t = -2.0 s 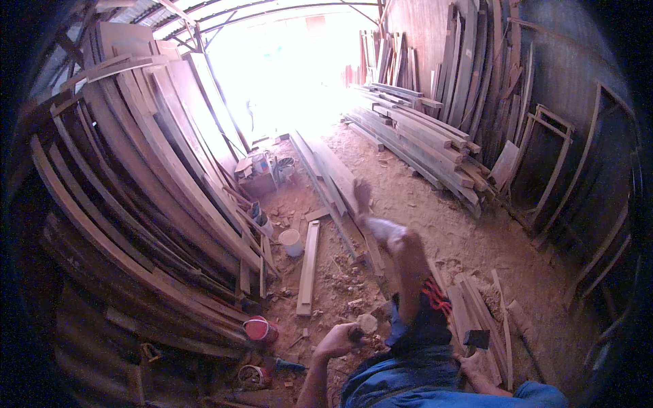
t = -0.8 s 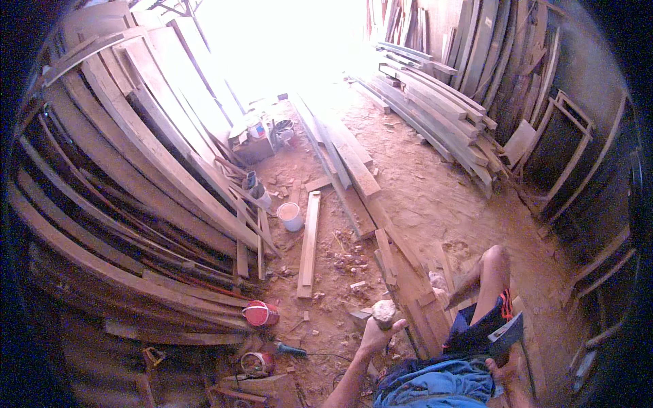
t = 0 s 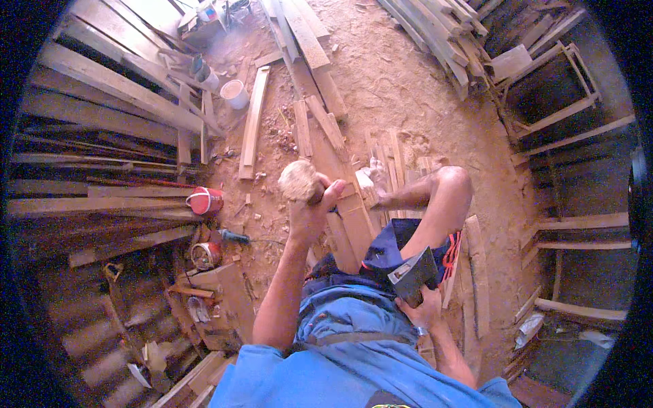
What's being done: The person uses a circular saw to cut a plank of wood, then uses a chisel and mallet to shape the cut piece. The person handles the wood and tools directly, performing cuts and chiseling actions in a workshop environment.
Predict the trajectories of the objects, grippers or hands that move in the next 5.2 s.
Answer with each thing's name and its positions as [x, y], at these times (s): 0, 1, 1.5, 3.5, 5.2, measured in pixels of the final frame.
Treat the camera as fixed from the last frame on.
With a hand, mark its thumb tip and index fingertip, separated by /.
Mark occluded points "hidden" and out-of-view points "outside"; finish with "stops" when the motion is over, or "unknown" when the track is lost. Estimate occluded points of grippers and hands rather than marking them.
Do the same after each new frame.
wide chisel with a wooden handle: [311, 190] [348, 168] [345, 171] [353, 192] [321, 194]
steel hatchet with a wooden handle: [414, 283] [421, 279] [423, 280] [464, 159] [407, 171]
left hand: [339, 184]/[330, 195] [374, 166]/[361, 170] [369, 168]/[359, 175] [374, 191]/[367, 195] [348, 195]/[342, 197]
right hand: [397, 303]/[410, 287] [404, 301]/[416, 287] [406, 301]/[418, 287] [461, 216]/[473, 197] [412, 221]/[424, 203]

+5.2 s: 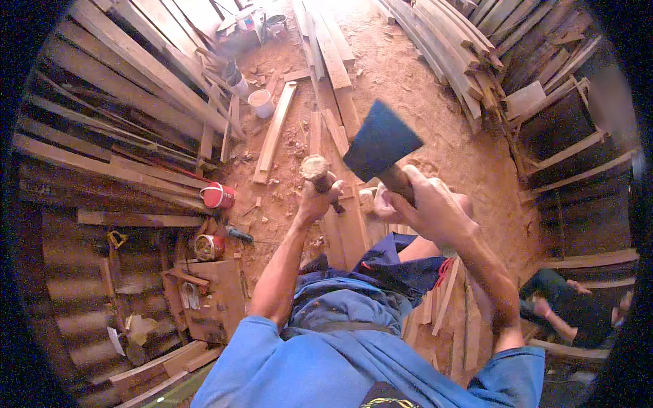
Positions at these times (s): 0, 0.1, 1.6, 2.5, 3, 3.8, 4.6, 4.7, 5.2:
wide chisel with a wooden handle: [321, 182] [323, 182] [338, 167] [350, 177] [333, 179] [336, 178] [316, 178] [304, 184] [319, 177]
steel hatchet with a wooden handle: [388, 156] [394, 153] [442, 178] [452, 174] [406, 164] [473, 163] [372, 175] [385, 174] [353, 180]
left hand: [344, 186]/[339, 188] [343, 186]/[338, 186] [357, 167]/[353, 169] [367, 179]/[362, 178] [353, 180]/[349, 179] [355, 182]/[350, 179] [336, 183]/[333, 179] [327, 182]/[323, 178] [338, 182]/[335, 180]
right hand: [390, 198]/[402, 186] [397, 197]/[408, 184] [427, 210]/[435, 210] [434, 222]/[445, 204] [406, 205]/[421, 188] [411, 213]/[421, 196] [386, 209]/[398, 197] [391, 212]/[404, 200] [359, 206]/[369, 192]

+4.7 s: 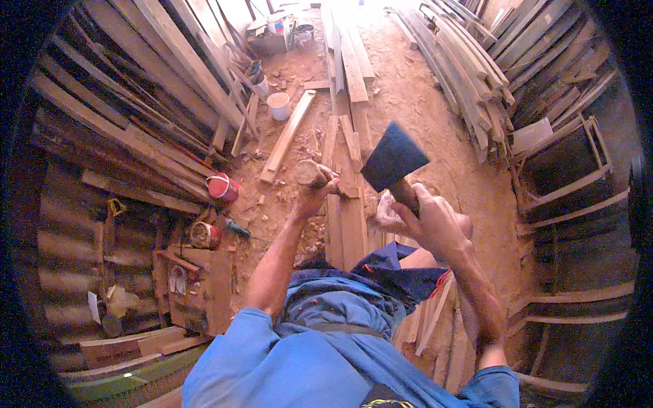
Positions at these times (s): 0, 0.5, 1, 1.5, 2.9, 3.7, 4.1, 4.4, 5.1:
wide chisel with a wooden handle: [317, 178] [332, 174] [317, 183] [329, 200] [382, 202] [360, 190] [355, 197] [386, 186] [416, 212]
steel hatchet with a wooden handle: [397, 172] [366, 175] [432, 253] [436, 243] [442, 226] [451, 236] [447, 240] [452, 246] [452, 250]
left hand: [339, 179]/[336, 175] [349, 181]/[346, 179] [336, 183]/[335, 184] [348, 199]/[348, 200] [373, 214]/[381, 192] [371, 202]/[358, 185] [359, 200]/[353, 190] [394, 188]/[390, 178] [420, 217]/[419, 211]
right hand: [399, 207]/[411, 199] [369, 200]/[380, 189] [413, 270]/[420, 267] [419, 261]/[422, 264] [428, 238]/[427, 244] [437, 243]/[436, 247] [433, 248]/[434, 247] [436, 257]/[438, 258] [435, 260]/[437, 262]

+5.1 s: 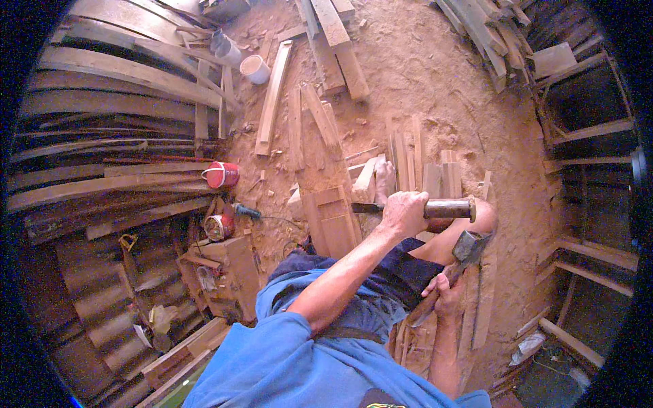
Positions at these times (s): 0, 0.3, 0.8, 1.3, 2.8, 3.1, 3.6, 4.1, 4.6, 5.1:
wide chisel with a wooden handle: [416, 208] [413, 208] [411, 208] [406, 206] [403, 202] [402, 203] [398, 200] [397, 200] [393, 203] [388, 203]
steel hatchet with a wooden handle: [461, 260] [461, 260] [462, 259] [487, 221] [555, 220] [497, 209] [513, 215] [521, 213] [505, 216] [486, 215]
left hand: [422, 215]/[420, 206] [421, 218]/[417, 206] [416, 219]/[413, 205] [414, 218]/[409, 205] [411, 207]/[406, 199] [410, 210]/[404, 199] [406, 205]/[400, 198] [403, 204]/[397, 197] [400, 207]/[395, 198] [391, 209]/[386, 197]
right hand: [438, 274]/[442, 273] [440, 273]/[442, 274] [441, 274]/[445, 268] [468, 237]/[470, 236] [542, 218]/[537, 214] [478, 228]/[480, 224] [494, 225]/[491, 227] [503, 216]/[498, 219] [482, 220]/[483, 216] [456, 224]/[461, 220]

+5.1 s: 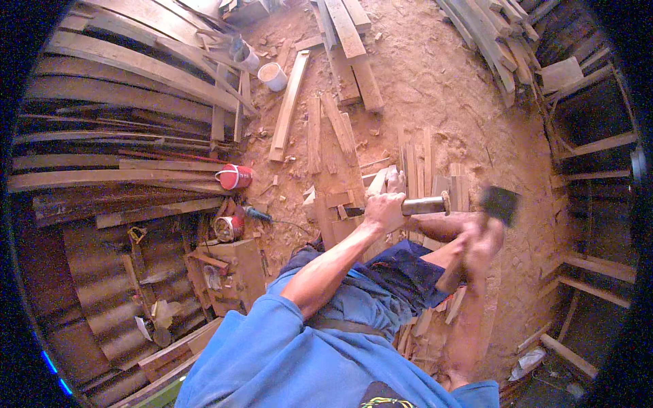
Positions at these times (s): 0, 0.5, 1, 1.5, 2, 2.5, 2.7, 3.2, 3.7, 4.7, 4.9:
wide chisel with a wooden handle: [399, 208] [419, 210] [414, 206] [414, 205] [413, 205] [413, 205] [414, 205] [411, 205] [409, 204] [418, 211] [416, 210]
steel hatchet with a wooden handle: [490, 220] [513, 238] [518, 243] [526, 240] [527, 239] [526, 238] [525, 237] [501, 224] [517, 219] [525, 244] [527, 243]
left hand: [401, 214]/[397, 202] [429, 218]/[424, 203] [424, 209]/[417, 201] [424, 210]/[417, 200] [424, 209]/[417, 201] [423, 212]/[417, 201] [422, 212]/[416, 201] [421, 208]/[414, 201] [417, 208]/[411, 201] [425, 218]/[420, 207] [424, 216]/[418, 205]
right hand: [462, 228]/[467, 226] [493, 248]/[495, 250] [501, 253]/[502, 252] [508, 249]/[510, 250] [508, 251]/[511, 249] [506, 253]/[510, 248] [506, 253]/[509, 251] [485, 236]/[484, 238] [487, 225]/[490, 223] [506, 250]/[506, 250] [509, 251]/[510, 250]

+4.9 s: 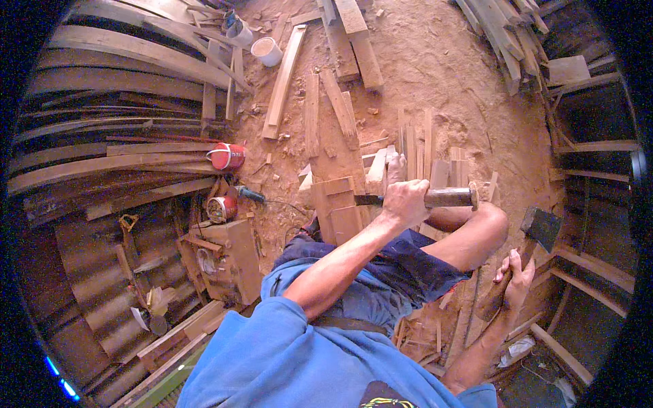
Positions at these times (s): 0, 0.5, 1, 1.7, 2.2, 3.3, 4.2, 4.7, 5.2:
wide chisel with a wooden handle: [420, 198] [420, 195] [418, 194] [416, 193] [411, 190] [405, 194] [398, 195] [366, 196] [399, 197]
steel hatchet with a wooden handle: [533, 243] [534, 237] [520, 223] [505, 205] [512, 202] [518, 207] [481, 201] [444, 202] [549, 224]
left hand: [429, 204]/[423, 192] [429, 199]/[423, 190] [427, 200]/[421, 188] [424, 196]/[418, 186] [419, 192]/[414, 185] [414, 199]/[407, 188] [403, 193]/[401, 190] [374, 195]/[373, 191] [408, 199]/[406, 190]
right hand: [515, 249]/[515, 248] [513, 247]/[516, 243] [489, 228]/[492, 225] [485, 218]/[489, 215] [483, 209]/[484, 210] [498, 224]/[499, 216] [466, 222]/[473, 211] [437, 228]/[443, 217] [527, 229]/[526, 229]

